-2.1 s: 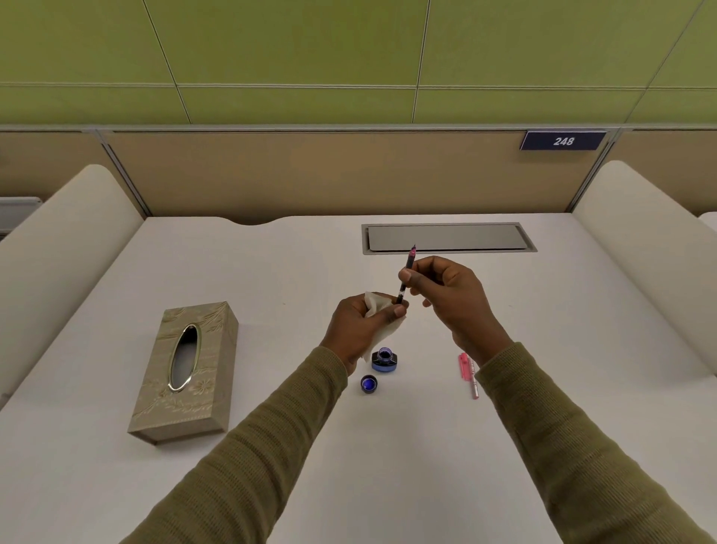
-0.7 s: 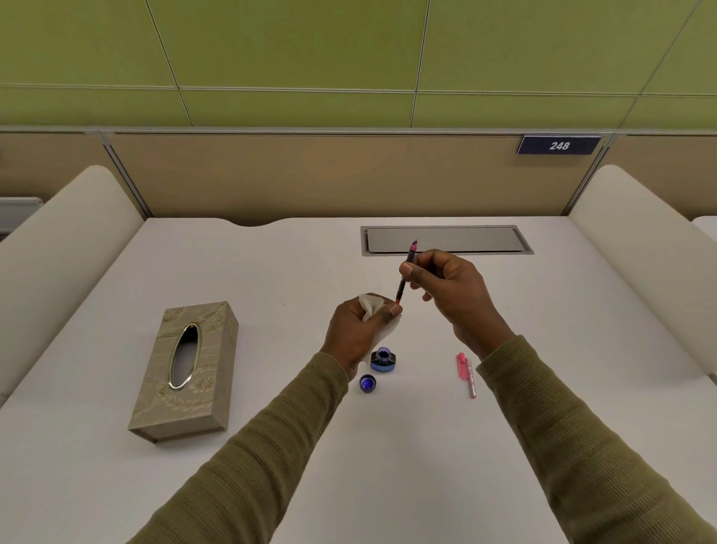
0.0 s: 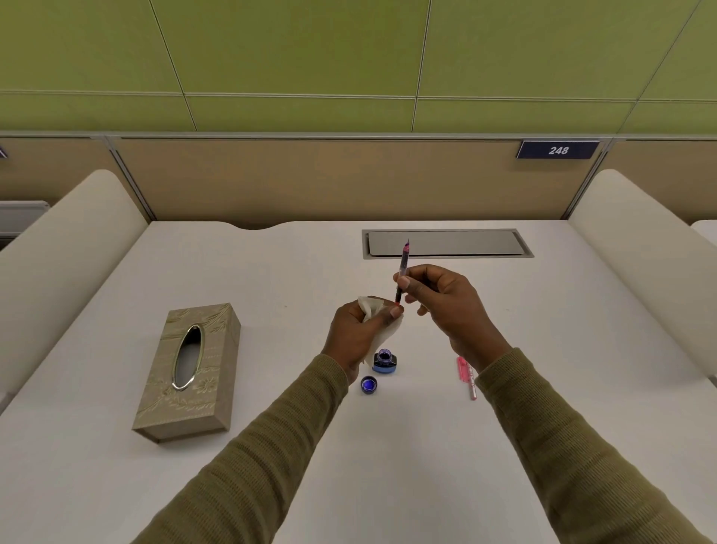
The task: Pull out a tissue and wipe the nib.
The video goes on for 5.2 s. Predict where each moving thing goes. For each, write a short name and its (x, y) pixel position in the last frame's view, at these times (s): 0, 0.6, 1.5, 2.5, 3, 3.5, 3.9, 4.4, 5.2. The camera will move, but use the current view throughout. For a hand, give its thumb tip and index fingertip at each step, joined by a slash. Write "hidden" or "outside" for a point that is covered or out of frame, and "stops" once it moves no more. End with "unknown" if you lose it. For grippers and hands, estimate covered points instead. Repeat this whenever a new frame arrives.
white tissue: (373, 311) (358, 313) (381, 307) (358, 299) (376, 325) (374, 314) (375, 301) (353, 299) (364, 327)
fountain pen nib section with ink converter: (402, 273) (402, 302) (398, 333) (389, 320) (387, 319) (382, 317) (384, 327) (384, 323) (404, 344)
left hand: (398, 306)/(397, 308) (353, 299)/(350, 296) (377, 304)/(382, 301) (352, 294)/(358, 291) (359, 330)/(381, 311) (355, 325)/(375, 312) (370, 315)/(371, 301) (352, 310)/(352, 301) (357, 322)/(360, 328)
right hand: (404, 277)/(400, 276) (405, 299)/(396, 300) (387, 332)/(389, 332) (397, 326)/(385, 332) (398, 331)/(399, 333) (397, 335)/(398, 336) (389, 336)/(390, 339) (394, 334)/(393, 341) (411, 358)/(411, 364)

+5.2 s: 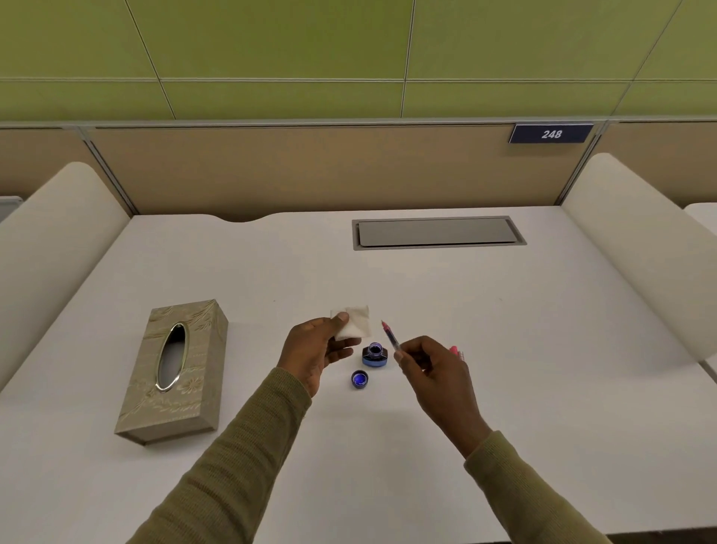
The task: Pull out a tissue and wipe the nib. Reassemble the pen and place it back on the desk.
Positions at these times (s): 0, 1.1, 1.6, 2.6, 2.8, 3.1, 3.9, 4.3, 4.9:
white tissue: (352, 322) (389, 350) (382, 340) (367, 319) (371, 327) (368, 331) (377, 352) (377, 356) (384, 367)
fountain pen nib section with ink converter: (393, 339) (416, 363) (416, 355) (396, 323) (396, 319) (391, 318) (395, 322) stops
translucent pen barrel: (463, 364) (463, 364) (465, 363) (411, 362) (409, 354) (407, 348) stops
left hand: (345, 317)/(347, 323) (415, 348)/(409, 353) (416, 342)/(408, 348) (392, 311)/(389, 316) (396, 319)/(394, 324) (393, 321)/(392, 327) (399, 328)/(399, 333) (400, 331)/(399, 336) (407, 330)/(403, 338)
right hand: (400, 354)/(400, 359) (431, 360)/(424, 363) (468, 374)/(474, 375) (418, 377)/(418, 370) (416, 366)/(414, 362) (413, 359)/(410, 353) (415, 359)/(410, 364) (421, 354)/(405, 365) (414, 353)/(406, 361)

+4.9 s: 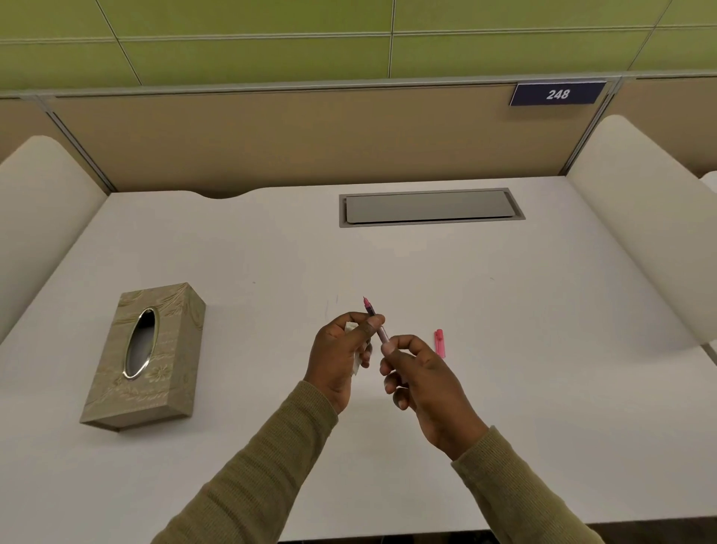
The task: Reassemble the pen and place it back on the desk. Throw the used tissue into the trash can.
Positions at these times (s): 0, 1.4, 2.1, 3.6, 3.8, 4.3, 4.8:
white tissue: (355, 357) (358, 357) (358, 381) (391, 390) (393, 405) (417, 463) (480, 533)
fountain pen nib section with ink converter: (371, 311) (378, 323) (454, 334) (446, 337) stops
translucent pen barrel: (384, 338) (394, 364) (458, 350) (456, 366) stops
left hand: (379, 318)/(378, 325) (385, 333)/(385, 340) (376, 347)/(379, 350) (384, 381)/(381, 369) (391, 390)/(389, 385) (397, 441)/(398, 435) (485, 536)/(494, 539)
right hand: (386, 343)/(379, 351) (387, 349)/(375, 361) (460, 358)/(456, 357) (410, 368)/(409, 360) (398, 388)/(399, 374) (432, 452)/(436, 451) (510, 533)/(513, 524)

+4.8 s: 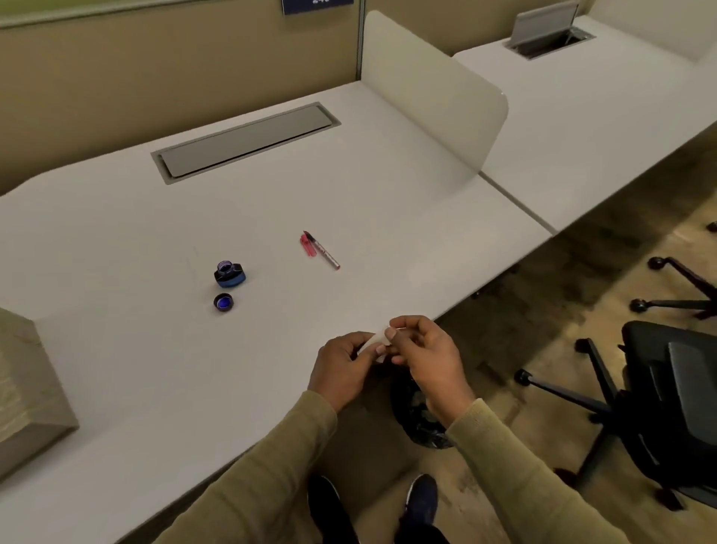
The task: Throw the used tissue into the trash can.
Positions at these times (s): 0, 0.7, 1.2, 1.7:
white tissue: (375, 342) (494, 372) (504, 388) (471, 400)
left hand: (379, 342)/(386, 342) (496, 370)/(497, 375) (459, 382)/(460, 385) (444, 397)/(442, 402)
right hand: (392, 328)/(392, 322) (505, 365)/(509, 368) (520, 390)/(516, 383) (484, 404)/(478, 399)

